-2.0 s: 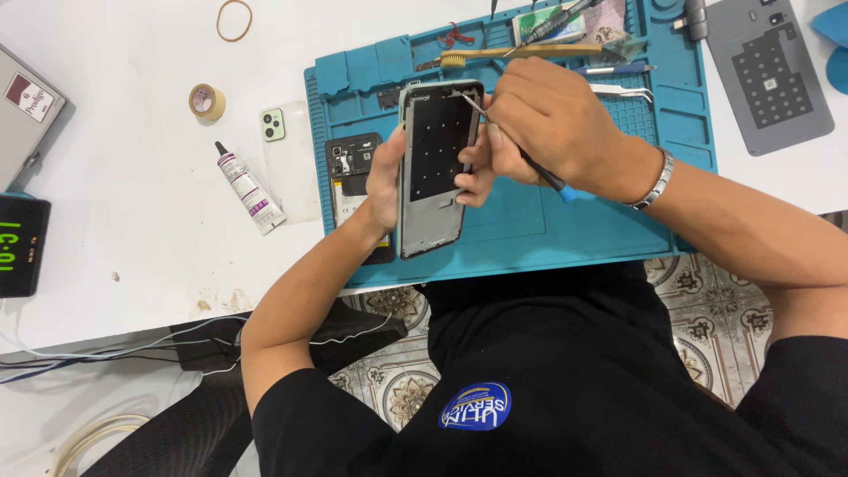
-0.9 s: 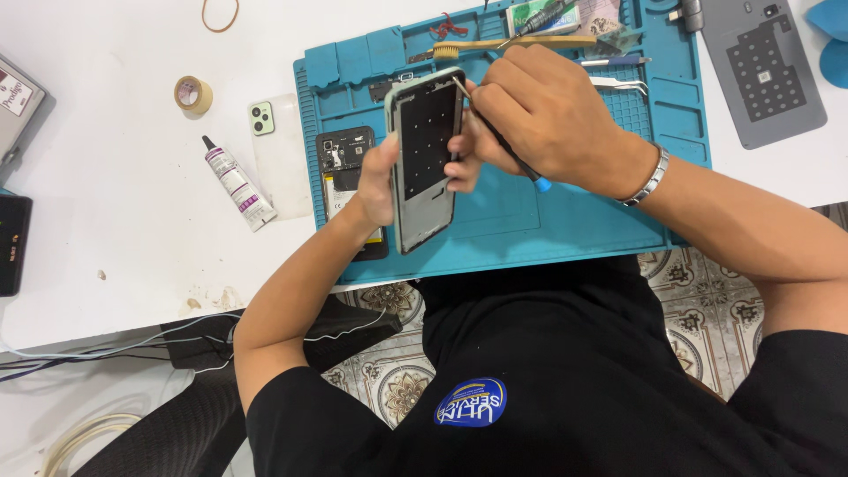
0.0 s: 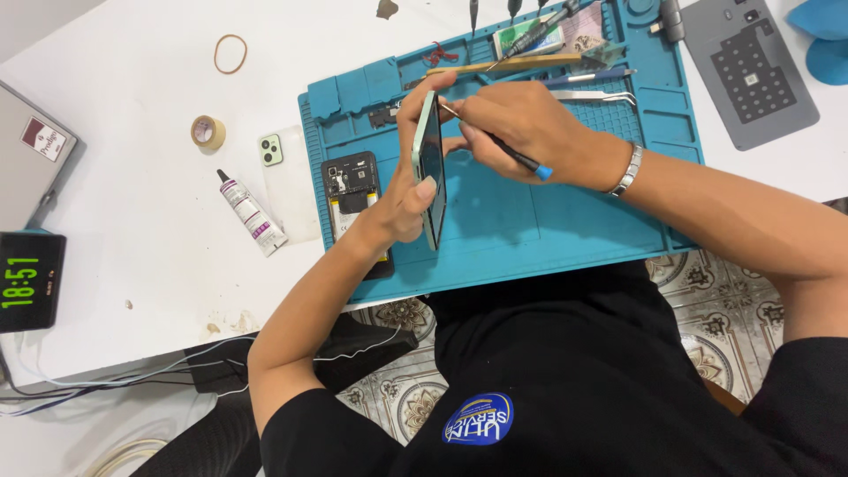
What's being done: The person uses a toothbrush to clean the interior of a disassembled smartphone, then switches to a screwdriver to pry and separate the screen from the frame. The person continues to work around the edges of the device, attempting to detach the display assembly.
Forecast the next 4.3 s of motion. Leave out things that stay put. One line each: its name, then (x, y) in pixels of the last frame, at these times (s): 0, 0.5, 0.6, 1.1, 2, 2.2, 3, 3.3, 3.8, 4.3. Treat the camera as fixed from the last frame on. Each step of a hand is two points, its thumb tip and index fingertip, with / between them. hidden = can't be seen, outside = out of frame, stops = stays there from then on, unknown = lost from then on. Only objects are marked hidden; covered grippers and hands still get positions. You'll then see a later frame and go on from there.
mint green smartphone frame: (429, 170) (427, 164) (425, 161) (424, 158) (425, 156) (422, 155) (424, 154) (423, 154) stops
black screwdriver with blue cap: (498, 142) (487, 166) (487, 168) (489, 162) (490, 175) (491, 167) (494, 157) (494, 167) (491, 184) (489, 192)
left hand: (431, 186)/(437, 92) (422, 171)/(427, 86) (422, 169)/(426, 86) (422, 161)/(427, 86) (418, 155)/(428, 89) (417, 151)/(428, 89) (419, 150)/(432, 90) (417, 149)/(430, 92) (407, 137)/(434, 88) (408, 135)/(438, 92)
right hand: (474, 133)/(468, 125) (464, 160)/(477, 155) (467, 163)/(478, 157) (471, 156)/(465, 147) (469, 169)/(478, 168) (467, 169)/(479, 172) (470, 154)/(467, 164) (471, 168)/(484, 171) (472, 187)/(486, 185) (473, 189)/(488, 187)

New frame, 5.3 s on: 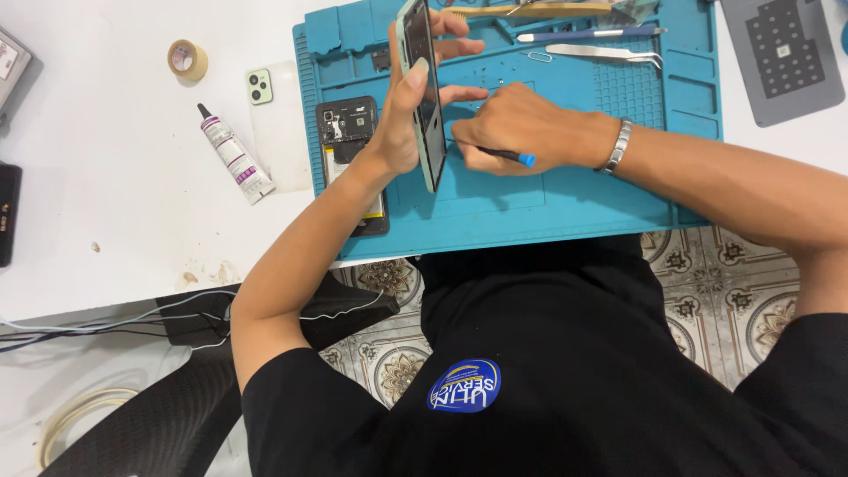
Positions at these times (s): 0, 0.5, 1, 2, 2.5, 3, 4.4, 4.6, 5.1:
mint green smartphone frame: (424, 87) (428, 93) (420, 94) (417, 86) (424, 95) (425, 105) (465, 144) (459, 143) (448, 128)
black screwdriver with blue cap: (490, 151) (485, 166) (496, 157) (502, 162) (497, 166) (493, 188) (477, 237) (480, 232) (548, 150)
left hand: (420, 76)/(441, 25) (423, 78)/(443, 25) (405, 78)/(458, 47) (392, 60)/(449, 67) (405, 75)/(436, 97) (413, 99)/(451, 85) (465, 75)/(515, 101) (456, 79)/(507, 94) (429, 79)/(479, 61)
right hand: (473, 151)/(490, 149) (482, 166)/(502, 159) (470, 171)/(489, 166) (480, 161)/(489, 156) (495, 167)/(499, 160) (479, 187)/(492, 178) (451, 239)/(475, 216) (455, 223)/(480, 208) (494, 109)/(518, 100)

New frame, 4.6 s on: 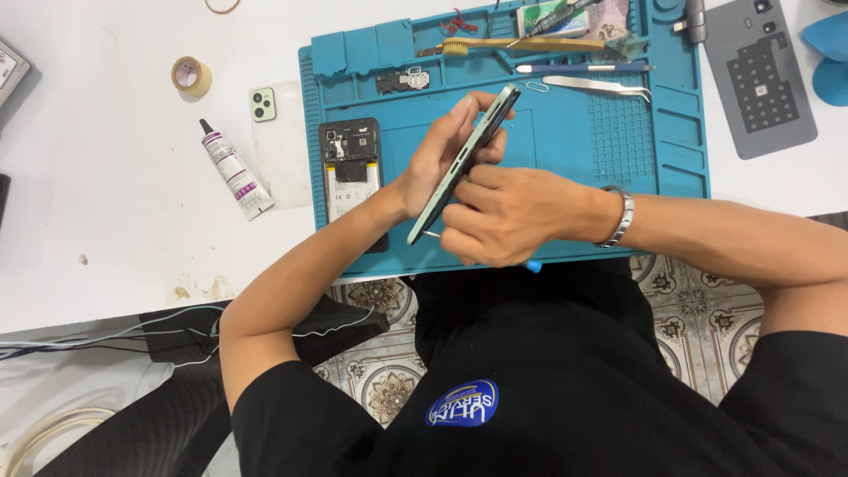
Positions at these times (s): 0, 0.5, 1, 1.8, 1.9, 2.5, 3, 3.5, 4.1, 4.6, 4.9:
mint green smartphone frame: (462, 163) (453, 149) (423, 89) (427, 95) (430, 96) (451, 104) (444, 112) (440, 64) (460, 22) (434, 50) (417, 100)
black screwdriver with blue cap: (482, 250) (550, 173) (489, 147) (475, 114) (475, 117) (523, 78) (511, 95) (538, 56) (568, 34) (516, 123) (529, 139)
left hand: (462, 103)/(509, 119) (437, 101)/(484, 87) (394, 54)/(399, 53) (430, 66)/(409, 59) (432, 65)/(412, 58) (423, 43)/(434, 44) (416, 43)/(414, 57) (398, 32)/(427, 36) (425, 43)/(443, 38) (400, 47)/(443, 35) (393, 38)/(440, 80)
right hand: (457, 241)/(483, 227) (499, 132)/(522, 124) (459, 133)/(477, 122) (457, 114)/(462, 112) (456, 111)/(470, 114) (477, 75)/(468, 111) (466, 89)/(455, 117) (496, 53)/(468, 68) (523, 14)/(514, 59) (484, 100)/(475, 84) (495, 135)/(490, 138)

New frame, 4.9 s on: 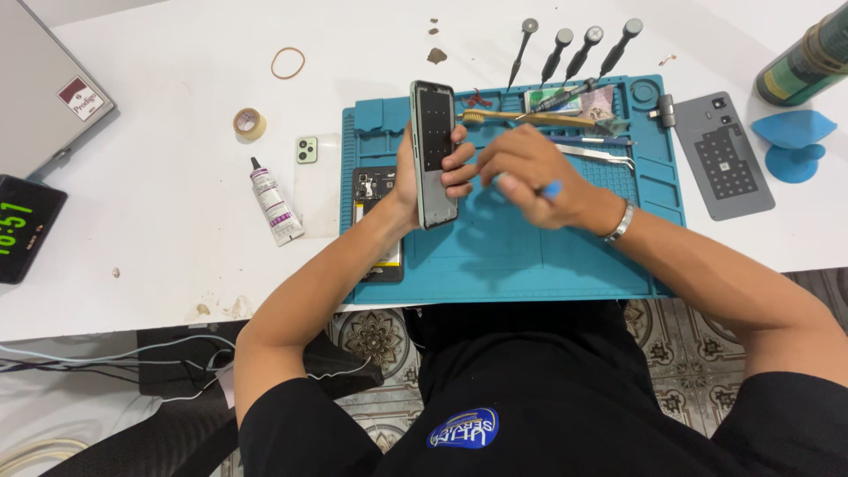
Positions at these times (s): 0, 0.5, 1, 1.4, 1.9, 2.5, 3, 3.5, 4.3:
mint green smartphone frame: (435, 154) (424, 151) (429, 152) (412, 136) (412, 143) (417, 152) (418, 147) (416, 152) (403, 143)
black screwdriver with blue cap: (530, 186) (551, 125) (545, 125) (570, 118) (508, 204) (517, 205) (525, 170) (494, 208) (494, 206)
left hand: (418, 104)/(455, 138) (401, 105)/(442, 134) (410, 108)/(450, 142) (388, 100)/(429, 123) (377, 99)/(418, 122) (395, 108)/(427, 138) (387, 100)/(434, 125) (388, 105)/(431, 133) (375, 101)/(427, 128)
right hand: (501, 179)/(497, 185) (529, 89)/(521, 124) (521, 98)/(516, 127) (524, 108)/(541, 130) (502, 216)/(492, 206) (499, 221)/(502, 219) (503, 180)/(504, 181) (500, 239)/(496, 232) (502, 225)/(505, 222)

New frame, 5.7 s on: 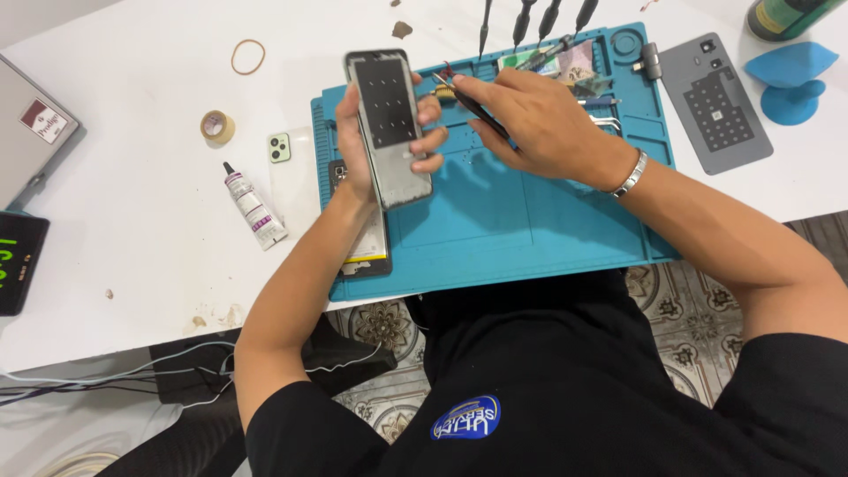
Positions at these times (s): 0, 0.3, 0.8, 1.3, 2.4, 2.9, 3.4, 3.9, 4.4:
mint green smartphone frame: (390, 129) (416, 160) (410, 158) (407, 160) (409, 160) (412, 163) (410, 166) (407, 159) (409, 157)
left hand: (349, 84)/(417, 81) (379, 114)/(455, 115) (371, 113)/(452, 112) (367, 117)/(450, 120) (366, 118)/(445, 126) (373, 128)/(448, 128) (380, 144)/(445, 125) (378, 137)/(434, 68) (391, 133)/(437, 62)
right hand: (475, 122)/(461, 79) (476, 121)/(461, 72) (475, 128)/(451, 85) (475, 128)/(449, 89) (480, 129)/(453, 92) (480, 126)/(455, 90) (478, 128)/(456, 94) (480, 128)/(454, 87) (476, 135)/(454, 120)

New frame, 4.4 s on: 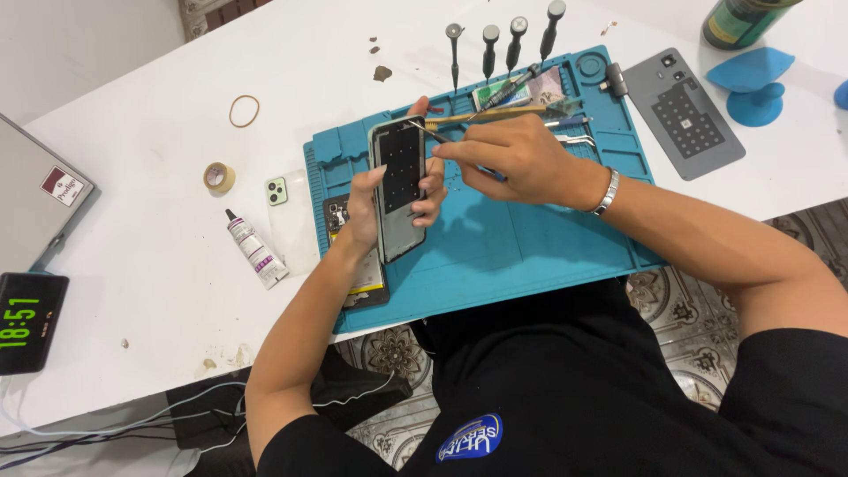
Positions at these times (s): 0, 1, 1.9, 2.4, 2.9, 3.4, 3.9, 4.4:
left hand: (381, 169)/(420, 99) (367, 142)/(443, 118) (362, 155)/(415, 102) (386, 146)/(413, 94) (394, 148)/(435, 147) (402, 164)/(424, 107) stops
right hand: (462, 162)/(439, 150) (454, 148)/(433, 129) (447, 150)/(422, 122) (445, 150)/(427, 118) (442, 151)/(419, 116) (443, 151)/(421, 116) (441, 154)/(422, 118) (441, 162)/(427, 132)

